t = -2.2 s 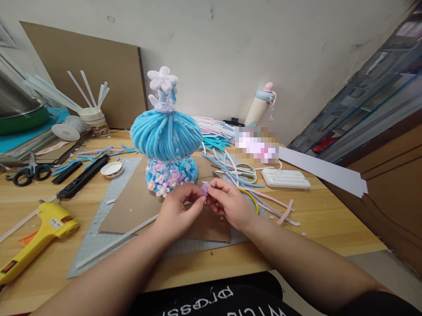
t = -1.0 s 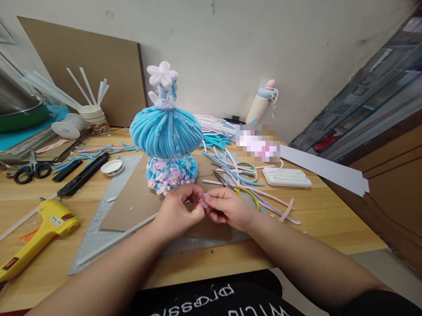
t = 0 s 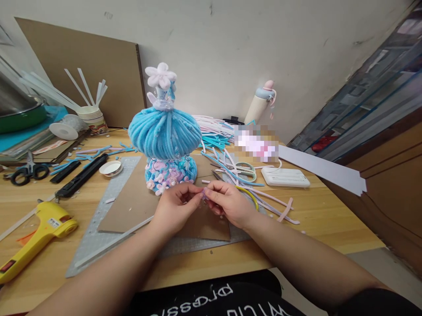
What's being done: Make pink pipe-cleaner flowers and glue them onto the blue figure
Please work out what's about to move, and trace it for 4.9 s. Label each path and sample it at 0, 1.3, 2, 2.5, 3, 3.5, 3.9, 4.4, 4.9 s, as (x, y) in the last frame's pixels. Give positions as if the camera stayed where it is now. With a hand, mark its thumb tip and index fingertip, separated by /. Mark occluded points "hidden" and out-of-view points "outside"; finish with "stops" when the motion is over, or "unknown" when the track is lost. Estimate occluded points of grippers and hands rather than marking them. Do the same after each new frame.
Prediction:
left hand: (205, 195)/(206, 195) (201, 201)/(202, 205) (200, 198)/(201, 200) (206, 194)/(205, 197) (206, 197)/(204, 200) (204, 191)/(202, 195) (202, 199)/(204, 199) (202, 195)/(208, 193) (202, 196)/(205, 198)

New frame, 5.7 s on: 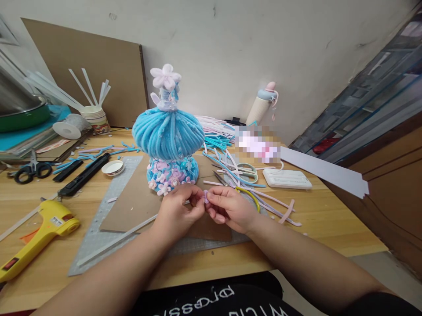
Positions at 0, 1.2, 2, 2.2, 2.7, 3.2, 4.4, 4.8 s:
left hand: (201, 199)/(203, 201) (208, 196)/(208, 197) (205, 202)/(206, 201) (206, 203)/(206, 202) (208, 193)/(206, 195) (208, 196)/(207, 196) (210, 198)/(204, 200) (206, 191)/(204, 194)
right hand: (206, 193)/(208, 205) (207, 189)/(208, 200) (205, 194)/(210, 204) (206, 194)/(210, 204) (206, 192)/(210, 200) (208, 191)/(209, 199) (206, 199)/(208, 204) (204, 194)/(207, 196)

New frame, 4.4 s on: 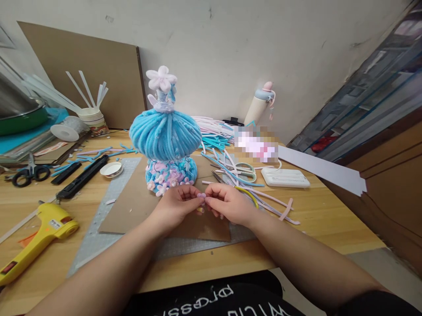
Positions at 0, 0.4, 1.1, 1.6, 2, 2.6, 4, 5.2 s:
left hand: (208, 198)/(203, 201) (204, 192)/(202, 195) (205, 194)/(201, 199) (207, 193)/(202, 197) (205, 194)/(204, 206) (201, 201)/(198, 210) (205, 198)/(202, 208) (198, 206)/(193, 212)
right hand: (205, 200)/(207, 205) (203, 194)/(206, 196) (202, 195)/(204, 201) (201, 196)/(205, 196) (203, 193)/(205, 198) (205, 200)/(210, 209) (204, 198)/(207, 204) (203, 204)/(205, 209)

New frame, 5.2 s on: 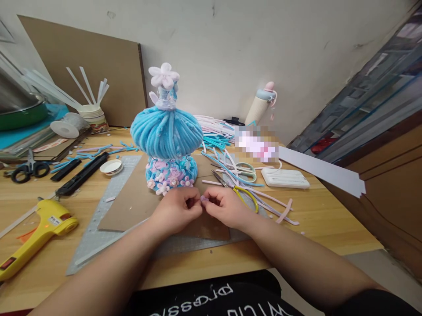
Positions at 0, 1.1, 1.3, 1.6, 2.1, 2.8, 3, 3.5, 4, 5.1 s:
small pink pipe-cleaner flower: (203, 200) (204, 198) (204, 198) (206, 200) (205, 196) (205, 201) (205, 196) (203, 200) (204, 191) (202, 195)
left hand: (198, 204)/(193, 211) (201, 201)/(197, 210) (200, 200)/(193, 209) (204, 197)/(202, 204) (202, 198)/(199, 207) (202, 199)/(200, 206) (203, 196)/(199, 204) (200, 202)/(193, 209) (203, 187)/(202, 200) (204, 195)/(202, 201)
right hand: (203, 202)/(205, 208) (203, 200)/(208, 208) (205, 200)/(210, 208) (205, 202)/(209, 206) (204, 197)/(207, 204) (203, 201)/(207, 206) (204, 195)/(207, 200) (204, 202)/(210, 208) (204, 191)/(208, 197) (205, 198)/(209, 205)

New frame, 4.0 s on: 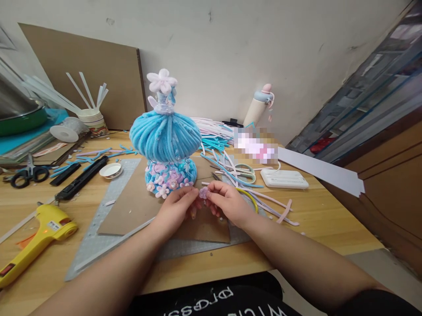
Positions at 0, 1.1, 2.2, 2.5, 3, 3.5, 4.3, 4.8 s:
left hand: (203, 190)/(202, 202) (204, 198)/(202, 203) (204, 196)/(202, 199) (203, 198)/(201, 202) (201, 198)/(200, 201) (203, 197)/(202, 204) stops
right hand: (203, 193)/(208, 199) (205, 200)/(209, 208) (203, 199)/(208, 207) (204, 200)/(208, 207) (203, 199)/(205, 204) (204, 197)/(207, 204) (205, 203)/(209, 208) (206, 200)/(208, 204)

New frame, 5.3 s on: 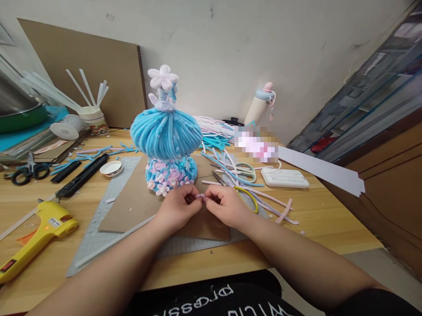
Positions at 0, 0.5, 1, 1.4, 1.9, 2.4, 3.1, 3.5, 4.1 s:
left hand: (202, 198)/(200, 204) (202, 200)/(199, 205) (203, 195)/(200, 201) (203, 201)/(201, 205) (204, 197)/(202, 201) (204, 194)/(202, 200) (202, 204)/(201, 208) (204, 189)/(201, 197) (204, 189)/(201, 195)
right hand: (205, 199)/(210, 206) (204, 198)/(209, 204) (205, 196)/(209, 204) (207, 201)/(213, 209) (205, 197)/(208, 203) (205, 196)/(209, 204) (208, 203)/(215, 210) (209, 185)/(207, 199) (203, 192)/(206, 199)

